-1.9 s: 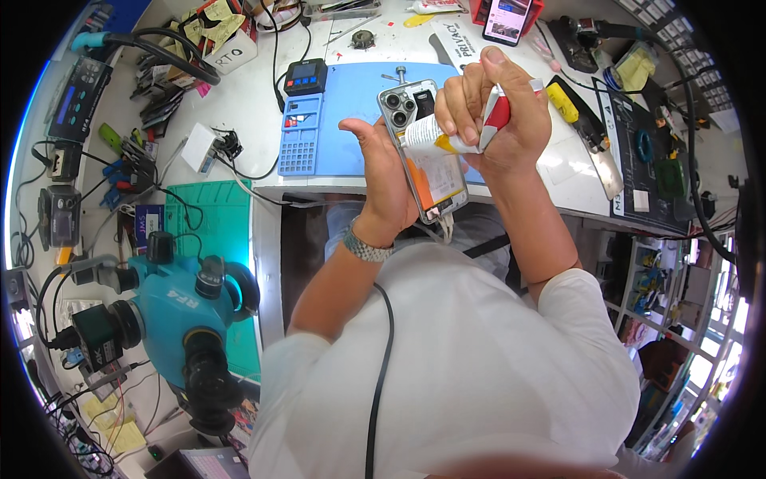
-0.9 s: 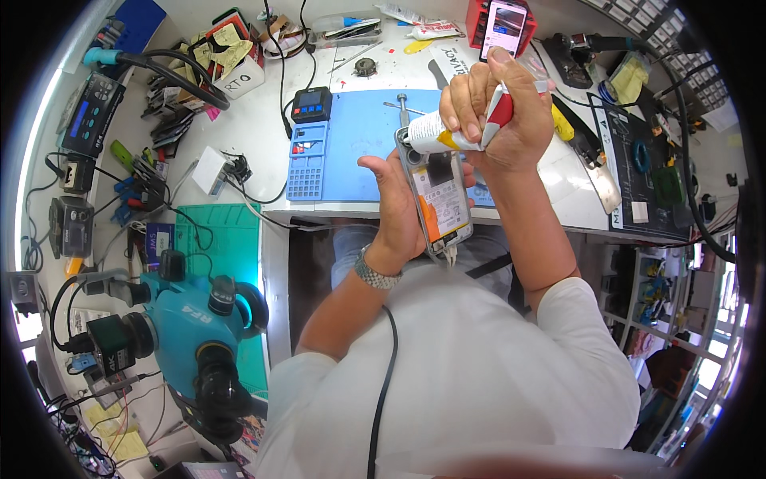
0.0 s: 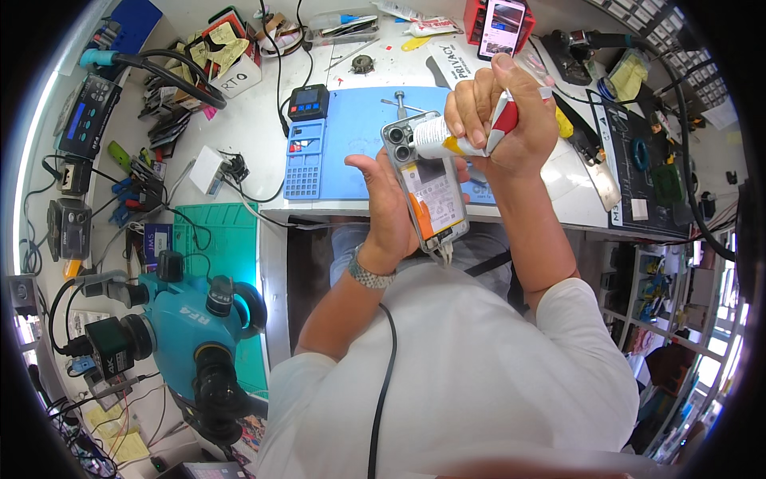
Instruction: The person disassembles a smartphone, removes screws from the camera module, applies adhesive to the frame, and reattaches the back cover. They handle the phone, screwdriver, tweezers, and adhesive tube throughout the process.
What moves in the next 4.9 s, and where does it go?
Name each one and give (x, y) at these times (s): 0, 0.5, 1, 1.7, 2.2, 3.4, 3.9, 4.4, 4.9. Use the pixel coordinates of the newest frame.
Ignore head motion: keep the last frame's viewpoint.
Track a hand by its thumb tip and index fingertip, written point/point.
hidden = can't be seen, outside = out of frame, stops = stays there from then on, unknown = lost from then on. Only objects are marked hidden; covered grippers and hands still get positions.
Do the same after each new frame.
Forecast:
smartphone: (427, 182) (425, 180) (428, 183) (433, 189) (422, 184) (384, 158) (376, 151) (380, 151) (382, 152)
white and red adhesive tube: (474, 128) (466, 143) (473, 125) (472, 120) (487, 109) (491, 162) (487, 182) (464, 195) (466, 190)
left hand: (342, 157)/(425, 129) (336, 156)/(419, 129) (340, 159)/(430, 138) (349, 161)/(427, 137) (333, 164)/(422, 141) (295, 148)/(385, 113) (290, 147)/(381, 109) (294, 143)/(384, 108) (296, 145)/(387, 108)
right hand: (507, 62)/(502, 113) (494, 74)/(491, 127) (510, 64)/(500, 110) (518, 55)/(504, 104) (539, 50)/(526, 93) (521, 105)/(510, 146) (509, 122)/(511, 167) (476, 126)/(482, 179) (481, 121)/(485, 172)

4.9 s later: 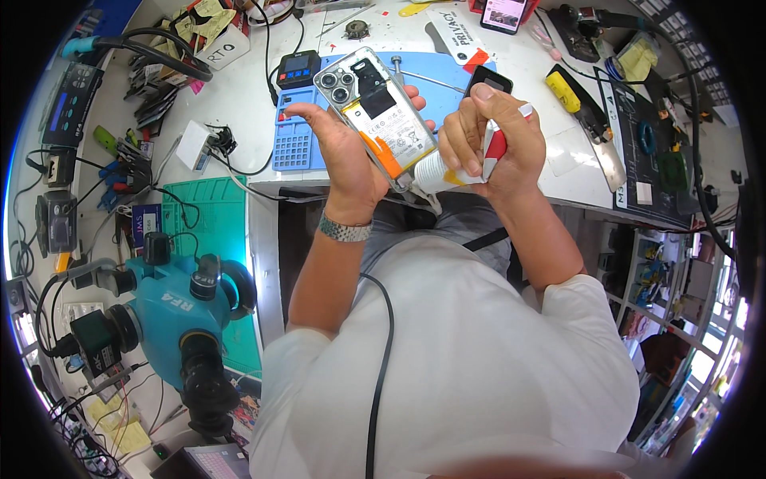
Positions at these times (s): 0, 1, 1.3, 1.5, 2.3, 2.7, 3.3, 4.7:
smartphone: (377, 117) (422, 152) (425, 156) (398, 158) (330, 171) (344, 160) (375, 143) (374, 157)
white and red adhesive tube: (469, 159) (460, 123) (462, 93) (456, 36) (352, 58) stops
phone back cover: (486, 87) hidden hidden hidden (480, 112) (480, 109) (420, 105) (435, 125)
left hand: (283, 111)/(383, 72) (322, 125)/(413, 98) (329, 128)/(424, 107) (324, 133)/(408, 121) (301, 160)/(317, 143) (319, 148)/(322, 125) (385, 134)/(391, 148) (371, 156)/(371, 168)
right hand: (487, 84)/(491, 140) (489, 50)/(485, 106) (564, 43)/(500, 79) (476, 21)/(436, 27) (497, 101)/(466, 71) (507, 119)/(487, 96) (456, 137)/(438, 111) (511, 86)/(468, 124)

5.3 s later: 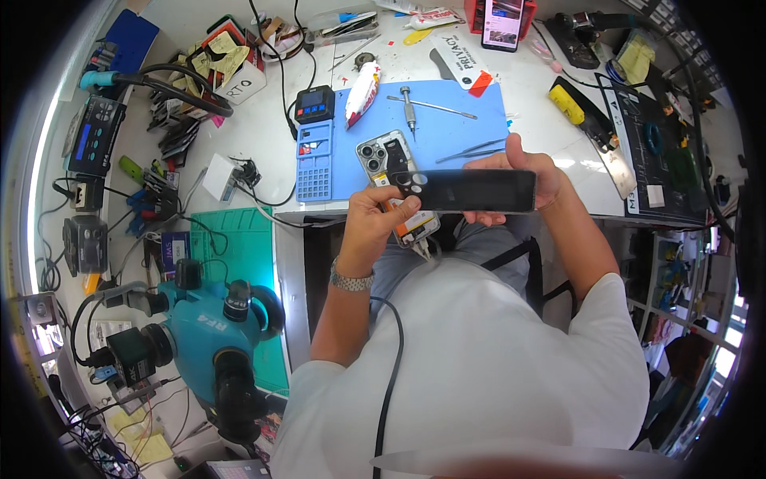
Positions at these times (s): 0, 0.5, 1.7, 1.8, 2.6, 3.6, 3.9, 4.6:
smartphone: (396, 186) (387, 179) (384, 178) (383, 178) (385, 169) (354, 165) (357, 166) (378, 169)
phone back cover: (467, 190) (454, 153) (385, 171) (385, 172) (385, 168) (354, 165) (357, 166) (378, 169)
left hand: (414, 204)/(415, 199) (392, 181)/(345, 144) (333, 175)/(370, 144) (331, 176)/(370, 144) (357, 167)/(372, 147) (327, 158)/(327, 136) (335, 158)/(333, 138) (338, 166)/(362, 144)
right hand: (513, 133)/(461, 195) (468, 204)/(462, 156) (402, 219)/(407, 168) (398, 220)/(402, 171) (403, 214)/(406, 165) (412, 209)/(407, 199) (411, 196)/(416, 179) (427, 185)/(424, 169)

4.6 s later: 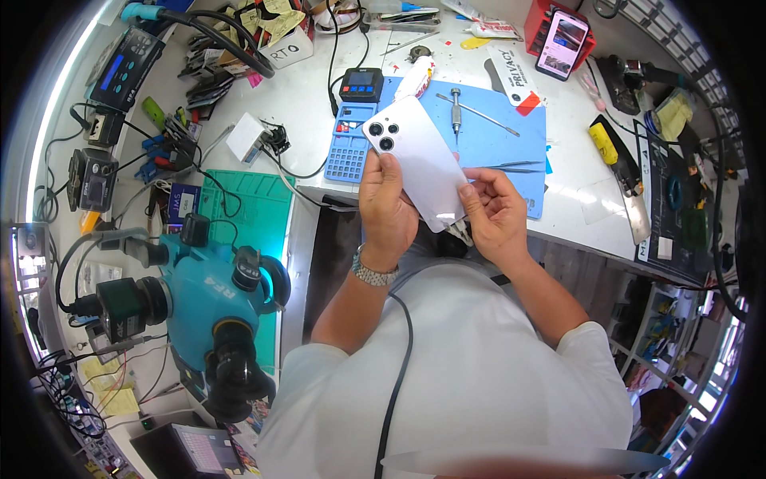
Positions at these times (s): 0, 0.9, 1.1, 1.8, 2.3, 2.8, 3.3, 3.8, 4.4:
smartphone: (419, 163) (454, 184) (451, 175) (434, 148) (431, 149) (438, 170) (429, 150) (434, 154) (434, 158)
phone back cover: (419, 163) (454, 184) (451, 175) (434, 148) (431, 149) (442, 167) hidden hidden hidden
left hand: (383, 150)/(410, 134) (446, 179)/(450, 162) (447, 175)/(447, 160) (443, 178)/(426, 135) (432, 164)/(427, 140) (436, 180)/(441, 155) (428, 168)/(422, 144) (438, 175)/(426, 145) (439, 180)/(427, 151)
right hand: (463, 189)/(462, 173) (466, 133)/(462, 126) (462, 131)/(462, 119) (450, 161)/(449, 151) (451, 167)/(451, 152) (460, 176)/(462, 157) (466, 170)/(466, 147) (466, 175)/(466, 148) (466, 180)/(465, 153)

